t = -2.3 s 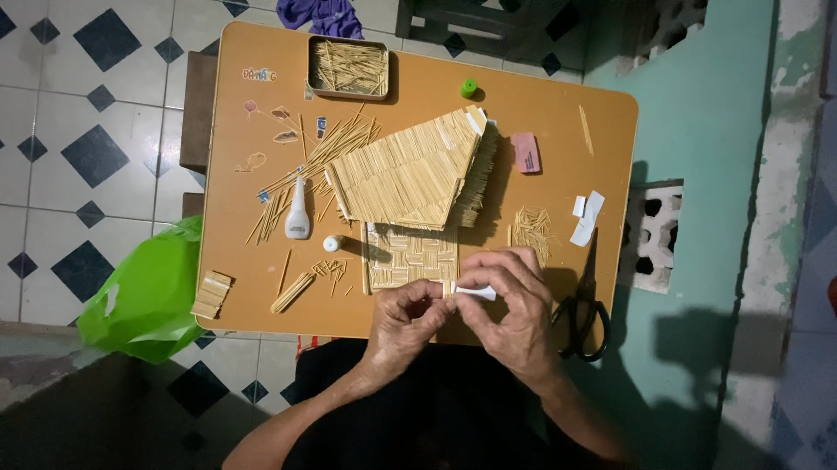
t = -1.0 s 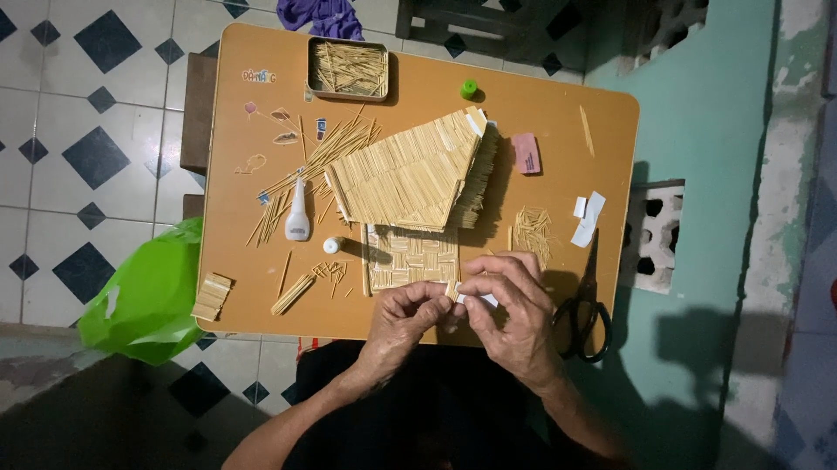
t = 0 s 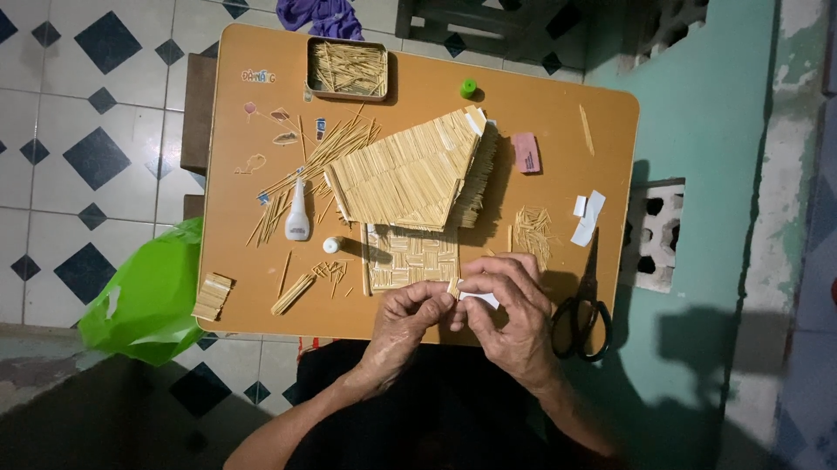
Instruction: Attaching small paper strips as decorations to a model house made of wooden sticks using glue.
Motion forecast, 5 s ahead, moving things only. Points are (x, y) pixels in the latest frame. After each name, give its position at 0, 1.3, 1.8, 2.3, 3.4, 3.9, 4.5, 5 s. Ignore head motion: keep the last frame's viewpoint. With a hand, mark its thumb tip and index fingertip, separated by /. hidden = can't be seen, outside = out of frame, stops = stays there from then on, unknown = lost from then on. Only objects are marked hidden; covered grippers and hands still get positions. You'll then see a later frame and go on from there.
white paper strip with small sticks on one end: (476, 298) (482, 288) (474, 284) (444, 284) (463, 279) (456, 280) (476, 277) (483, 264)
left hand: (455, 294)/(464, 290) (454, 294)/(467, 292) (454, 294)/(467, 292) (423, 288)/(429, 280) (443, 284)/(447, 275) (435, 282)/(441, 272) (456, 284)/(461, 276) (452, 284)/(456, 267)
right hand: (465, 293)/(461, 288) (462, 284)/(472, 282) (487, 283)/(487, 279) (517, 262)/(506, 259) (524, 270)/(510, 259) (521, 257)/(514, 243) (495, 280)/(491, 280) (501, 261)/(496, 272)

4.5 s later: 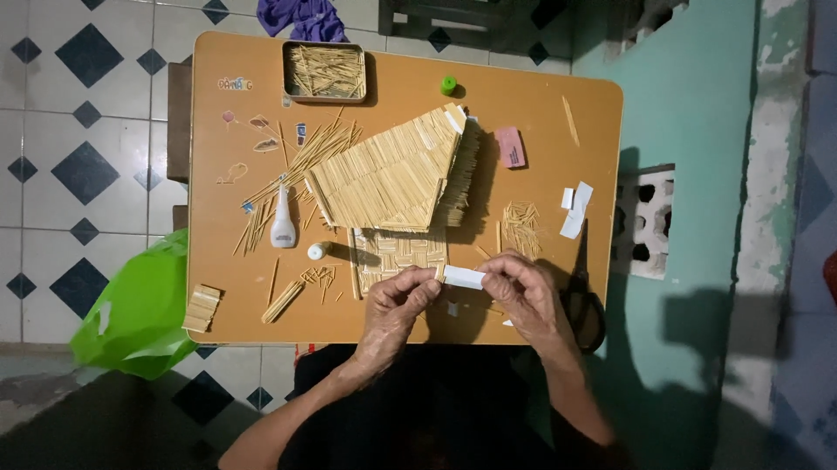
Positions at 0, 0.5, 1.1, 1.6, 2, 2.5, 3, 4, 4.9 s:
white paper strip with small sticks on one end: (462, 277) (467, 263) (435, 219) stops
left hand: (443, 284)/(449, 275) (440, 284)/(443, 267) (435, 290)/(444, 279) (437, 288)/(446, 279) (461, 299)/(454, 280) (454, 288)/(449, 288) (455, 287)/(448, 293) (329, 295)/(336, 307) (321, 303)/(330, 316)
right hand: (483, 277)/(479, 278) (487, 259)/(484, 269) (456, 206)/(456, 218) (488, 227)/(469, 228) (516, 265)/(484, 252) (511, 265)/(481, 257) (499, 272)/(480, 265) (491, 272)/(489, 268) (498, 272)/(494, 269)

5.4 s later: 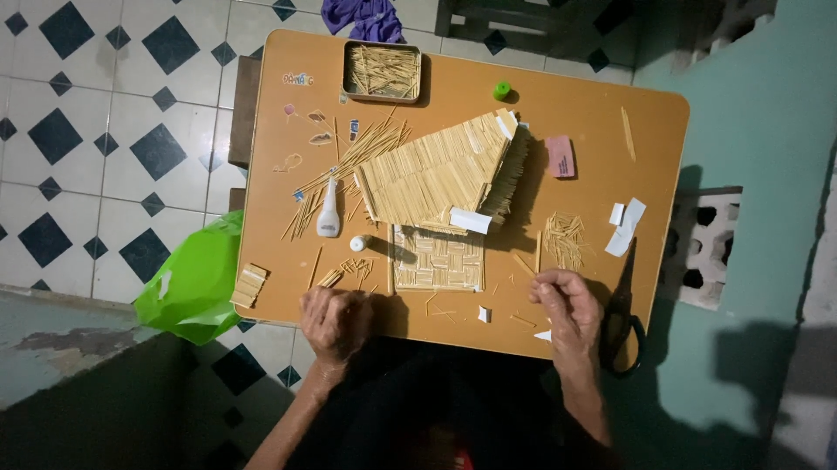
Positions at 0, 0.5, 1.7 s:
left hand: (346, 291)/(355, 306) (391, 303)/(399, 300) (437, 303)/(441, 299)
right hand: (543, 285)/(539, 279) (483, 304)/(472, 299) (530, 275)/(530, 273)

